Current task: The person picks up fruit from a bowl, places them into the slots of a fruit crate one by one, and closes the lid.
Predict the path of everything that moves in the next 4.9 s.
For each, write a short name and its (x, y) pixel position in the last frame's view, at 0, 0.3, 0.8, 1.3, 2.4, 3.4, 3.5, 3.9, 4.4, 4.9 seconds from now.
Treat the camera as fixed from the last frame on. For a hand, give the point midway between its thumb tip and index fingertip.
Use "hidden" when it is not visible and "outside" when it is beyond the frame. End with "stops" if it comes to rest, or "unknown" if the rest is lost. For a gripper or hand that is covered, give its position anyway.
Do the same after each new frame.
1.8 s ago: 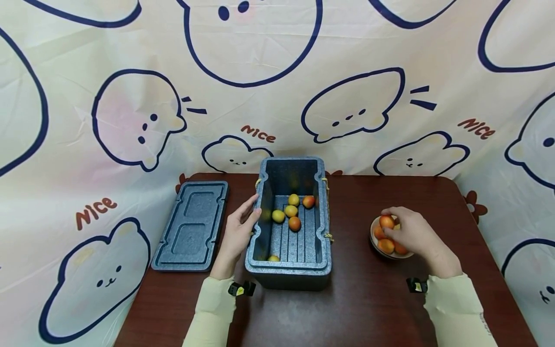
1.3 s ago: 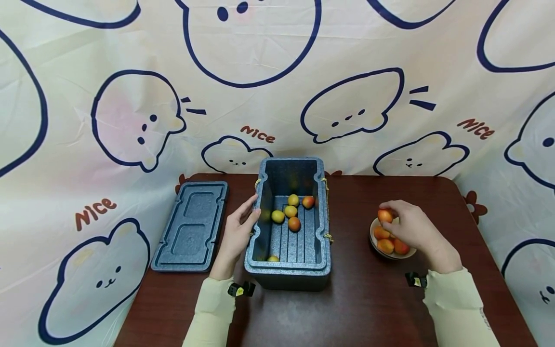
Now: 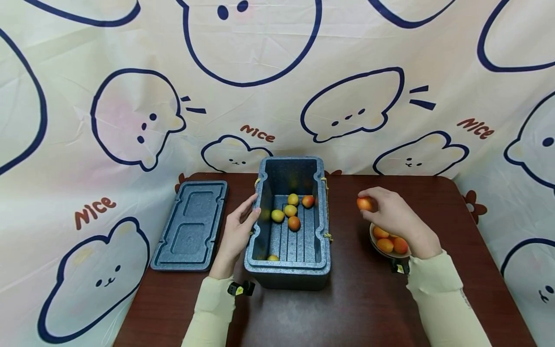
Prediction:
red-orange peach: (364, 203) (360, 201) (352, 194) (345, 189) (325, 186) (302, 191) (300, 191) (293, 197) (286, 200) (284, 203)
right hand: (356, 204) (351, 201) (342, 194) (333, 190) (314, 189) (292, 194) (289, 195) (283, 201) (276, 203) (274, 206)

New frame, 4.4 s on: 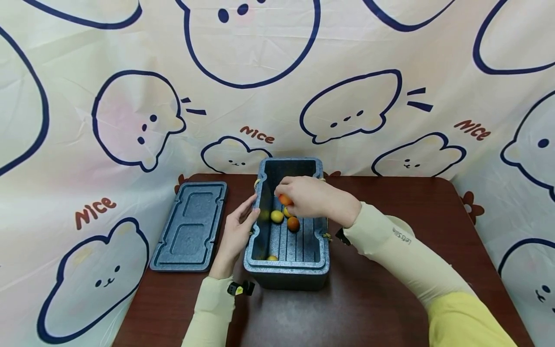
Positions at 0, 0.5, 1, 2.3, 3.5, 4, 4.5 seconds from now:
red-orange peach: (285, 200) (284, 203) (274, 240) stops
right hand: (276, 203) (273, 207) (283, 204) (388, 226) (381, 233) (383, 233) (387, 234)

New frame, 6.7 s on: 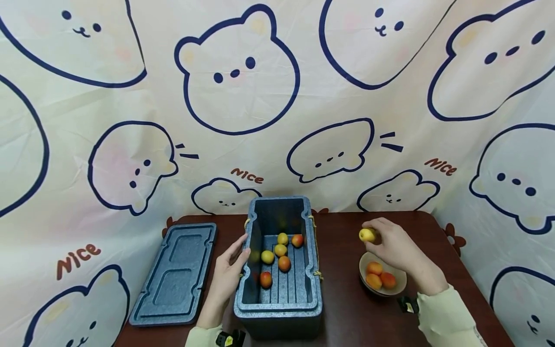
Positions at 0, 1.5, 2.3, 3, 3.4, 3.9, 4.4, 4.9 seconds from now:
yellow lemon: (368, 235) (333, 218) (323, 215) (315, 215) (310, 214) (302, 218) (293, 221) (287, 224)
right hand: (359, 236) (324, 220) (313, 218) (306, 216) (301, 217) (292, 220) (283, 224) (278, 226)

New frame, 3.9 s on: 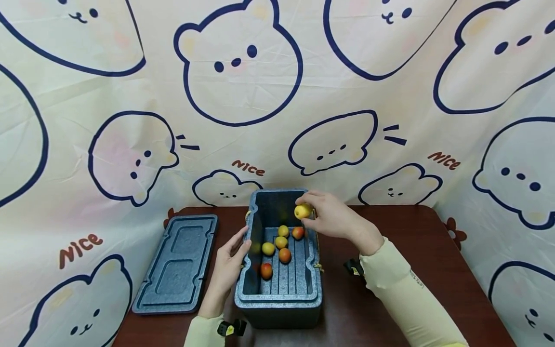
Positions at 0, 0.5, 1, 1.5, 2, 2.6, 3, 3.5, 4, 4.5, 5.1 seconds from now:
yellow lemon: (303, 211) (294, 215) (288, 217) (283, 220) (277, 224) (272, 229) (276, 258) stops
right hand: (293, 213) (284, 217) (278, 220) (272, 223) (267, 227) (262, 232) (267, 231) (287, 222) (351, 213) (375, 246) (372, 259)

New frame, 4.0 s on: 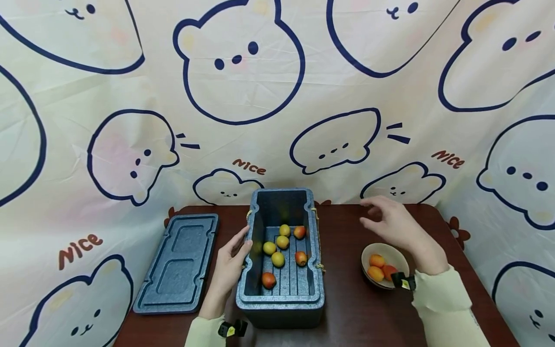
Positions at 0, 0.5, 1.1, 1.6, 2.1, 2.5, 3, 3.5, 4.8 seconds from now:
orange peach: (376, 260) (376, 260) (376, 260) (379, 260) (376, 260) (377, 260) (380, 249) (380, 230) (311, 210)
right hand: (354, 213) (378, 246) (375, 259) (368, 262) (366, 263) (366, 262) (369, 250) (368, 230) (300, 214)

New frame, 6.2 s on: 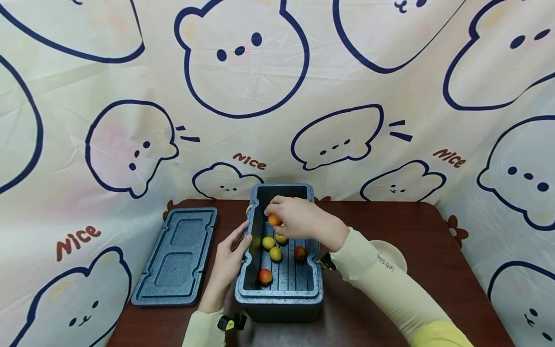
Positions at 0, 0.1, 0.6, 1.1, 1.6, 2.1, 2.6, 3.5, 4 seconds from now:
orange peach: (275, 220) (274, 219) (275, 222) (301, 281) stops
right hand: (264, 223) (264, 223) (264, 225) (266, 226) (287, 219) (350, 223) (373, 258) (369, 264) (362, 259)

